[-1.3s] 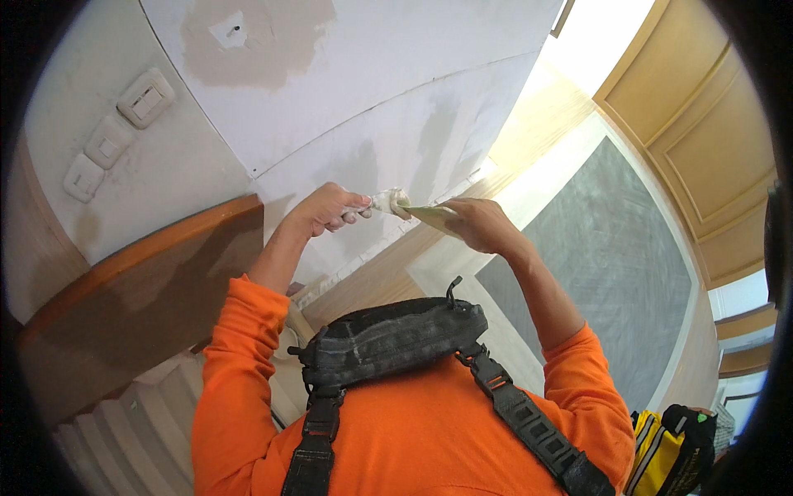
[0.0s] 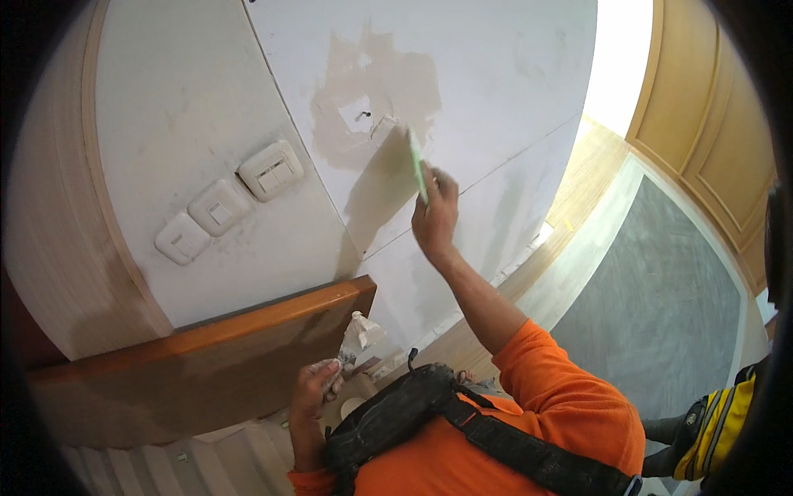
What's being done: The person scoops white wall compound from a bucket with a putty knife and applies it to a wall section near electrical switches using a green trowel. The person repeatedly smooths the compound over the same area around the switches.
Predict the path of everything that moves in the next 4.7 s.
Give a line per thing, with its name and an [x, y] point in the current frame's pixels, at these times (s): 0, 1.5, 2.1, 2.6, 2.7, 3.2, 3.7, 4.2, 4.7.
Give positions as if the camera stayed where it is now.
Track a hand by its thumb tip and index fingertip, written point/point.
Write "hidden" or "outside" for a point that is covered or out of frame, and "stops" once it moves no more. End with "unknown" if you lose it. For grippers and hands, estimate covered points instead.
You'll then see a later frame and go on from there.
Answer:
green plastic trowel: [419, 169] [398, 154] [355, 203] [401, 189] [401, 202] [422, 195] [426, 179] [402, 173] [373, 187]
metal putty knife: [351, 351] [345, 361] [344, 361] [357, 351] [357, 349] [366, 341] [373, 339] [364, 345] [362, 347]
left hand: [335, 363]/[342, 370] [330, 372]/[336, 380] [329, 372]/[334, 378] [340, 364]/[346, 371] [341, 361]/[346, 368] [352, 351]/[359, 360] [360, 350]/[367, 358] [352, 356]/[357, 363] [350, 357]/[357, 363]
right hand: [422, 195]/[422, 162] [397, 189]/[398, 156] [372, 230]/[356, 198] [406, 214]/[389, 190] [417, 220]/[399, 197] [435, 207]/[415, 187] [441, 193]/[419, 174] [414, 206]/[396, 174] [387, 216]/[360, 195]

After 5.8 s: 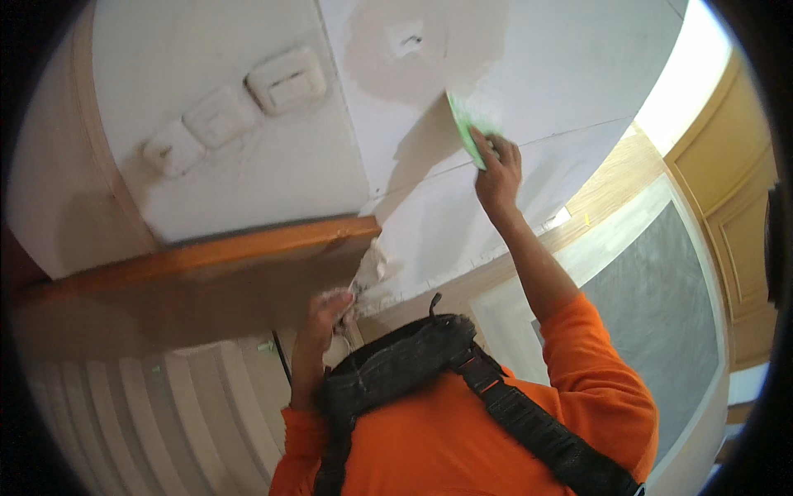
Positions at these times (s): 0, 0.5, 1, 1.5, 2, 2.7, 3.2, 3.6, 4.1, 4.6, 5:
green plastic trowel: [470, 129] [451, 233] [464, 241] [446, 102] [442, 121] [445, 141] [446, 78] [455, 109] [365, 93] [355, 92] [334, 102]
metal putty knife: [361, 283] [392, 232] [400, 230] [374, 271] [376, 273] [379, 274] [380, 274] [372, 282] [353, 296] [339, 306] [341, 305]
left hand: [347, 291]/[353, 301] [382, 240]/[376, 252] [388, 238]/[384, 252] [365, 277]/[371, 285] [365, 281]/[372, 290] [368, 283]/[373, 291] [369, 284]/[374, 291] [362, 291]/[367, 297] [343, 305]/[350, 313] [329, 314]/[337, 320] [330, 312]/[337, 316]
right hand: [486, 153]/[475, 129] [470, 247]/[460, 230] [482, 238]/[476, 230] [446, 132]/[432, 106] [456, 152]/[428, 128] [456, 162]/[435, 139] [458, 104]/[428, 81] [459, 144]/[449, 112] [370, 142]/[361, 97] [354, 148]/[345, 99] [341, 148]/[332, 100]

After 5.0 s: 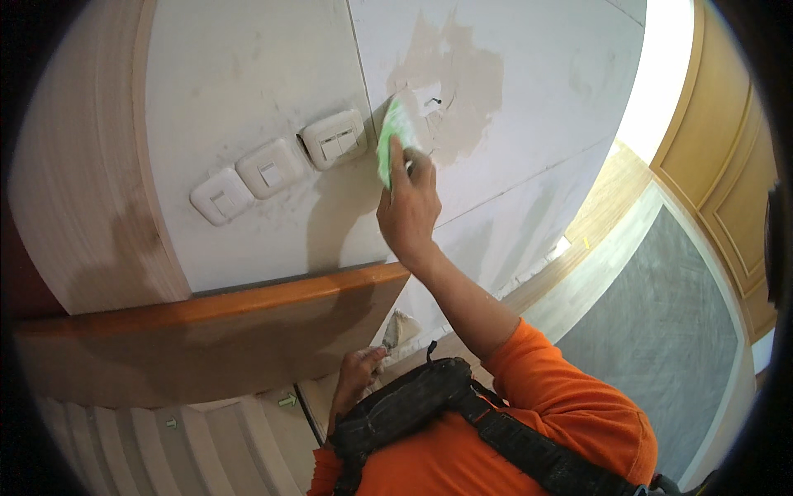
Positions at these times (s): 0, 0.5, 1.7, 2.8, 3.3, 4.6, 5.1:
green plastic trowel: [395, 140] [414, 157] [470, 142] [465, 176] [473, 84] [403, 196] [436, 197]
metal putty knife: [390, 342] [390, 338] [404, 335] [419, 323] [425, 318] [415, 327] [399, 326]
left hand: [381, 349]/[387, 355] [383, 346]/[389, 353] [394, 343]/[401, 348] [411, 334]/[416, 342] [418, 327]/[422, 333] [408, 337]/[413, 343] [390, 334]/[397, 339]
right hand: [399, 183]/[397, 137] [429, 193]/[411, 156] [462, 172]/[469, 141] [479, 196]/[460, 176] [488, 118]/[462, 101] [425, 222]/[407, 190] [452, 212]/[451, 192]

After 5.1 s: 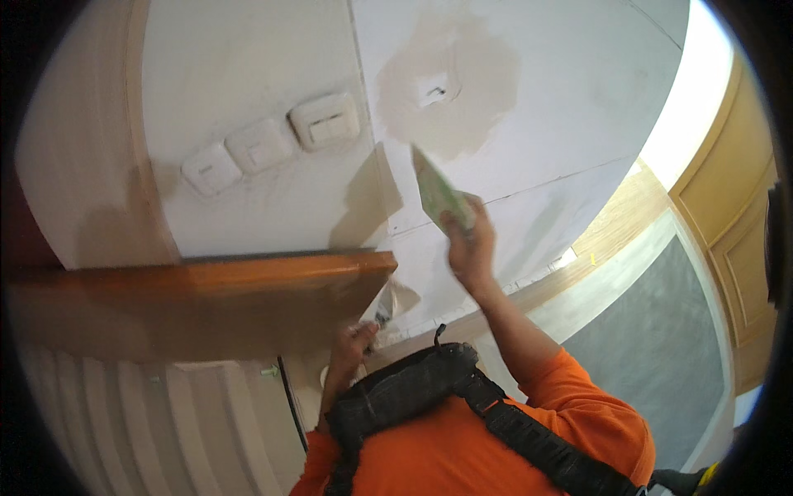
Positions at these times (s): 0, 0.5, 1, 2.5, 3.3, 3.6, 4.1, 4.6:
green plastic trowel: [440, 195] [437, 266] [505, 229] [478, 33] [438, 44] [511, 40] [526, 112] [418, 99]
metal putty knife: [383, 315] [383, 272] [403, 253] [398, 275] [392, 285] stops
left hand: [371, 322]/[378, 327] [377, 287]/[376, 293] [393, 268]/[392, 277] [389, 289]/[395, 299] [383, 296]/[389, 306] [382, 296]/[388, 303] [378, 296]/[383, 308] [377, 301]/[385, 307]
right hand: [454, 213]/[457, 193] [460, 281]/[449, 265] [523, 238]/[519, 224] [516, 62]/[477, 51] [482, 68]/[437, 66] [532, 70]/[498, 55] [537, 141]/[526, 115] [430, 152]/[418, 104]

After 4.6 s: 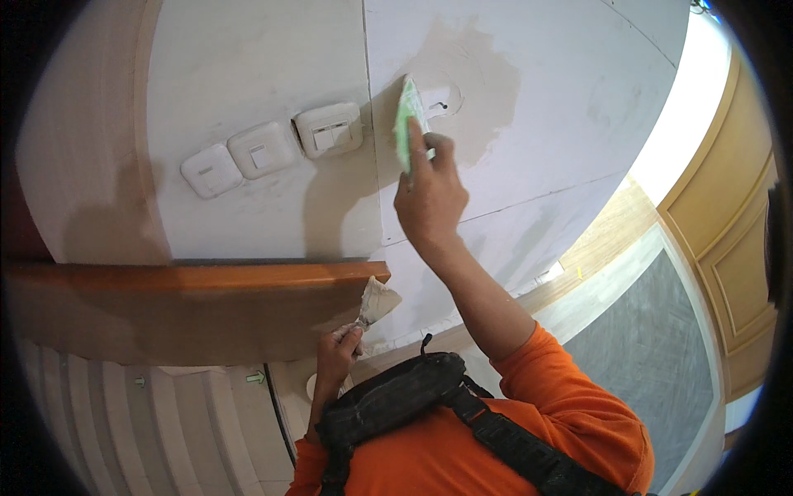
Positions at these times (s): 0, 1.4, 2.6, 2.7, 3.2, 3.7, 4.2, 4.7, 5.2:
green plastic trowel: [410, 124] [417, 202] [325, 302] [314, 305] [325, 309] [295, 325] [220, 418] [247, 372] [401, 309]
metal putty knife: [367, 317] [368, 318] [248, 333] [238, 337] [247, 332] [222, 357] [243, 336] [271, 308] [308, 274]
small dark nail: [441, 104] [441, 104] [441, 104] [441, 104] [422, 136] [403, 167] hidden hidden hidden
left hand: [357, 333]/[365, 339] [359, 328]/[368, 333] [299, 342]/[293, 341] [290, 347]/[284, 346] [298, 343]/[290, 351] [272, 360]/[267, 366] [209, 448]/[209, 443] [225, 393]/[222, 381] [354, 323]/[349, 314]
right hand: [418, 180]/[411, 129] [434, 228]/[416, 198] [371, 317]/[351, 299] [403, 251]/[394, 245] [441, 110]/[448, 129] [429, 186]/[427, 190] [464, 390]/[459, 392] [434, 431]/[440, 435] [442, 381]/[437, 371]

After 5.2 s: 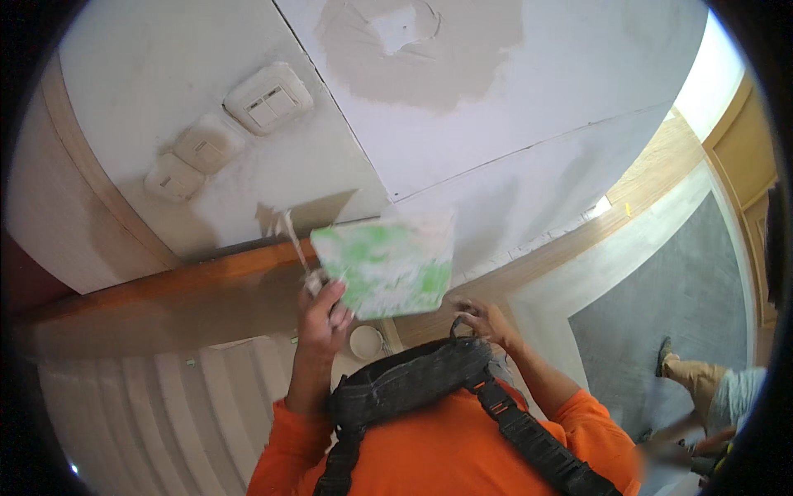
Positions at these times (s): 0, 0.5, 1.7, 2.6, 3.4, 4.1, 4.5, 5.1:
green plastic trowel: [385, 265] [521, 185] [484, 119] [412, 90] [458, 82] [516, 106] [430, 84] [407, 151]
metal putty knife: [297, 248] [404, 198] [242, 243] [238, 240] stops
left hand: [341, 283]/[339, 275] [428, 223]/[421, 219] [256, 257]/[246, 247] [252, 253]/[237, 243] stops
right hand: [461, 321]/[459, 311] [529, 214]/[534, 194] [484, 149]/[493, 125] [441, 131]/[412, 81] [468, 104]/[449, 85] [517, 132]/[519, 112] [443, 128]/[443, 97] [441, 178]/[403, 146]

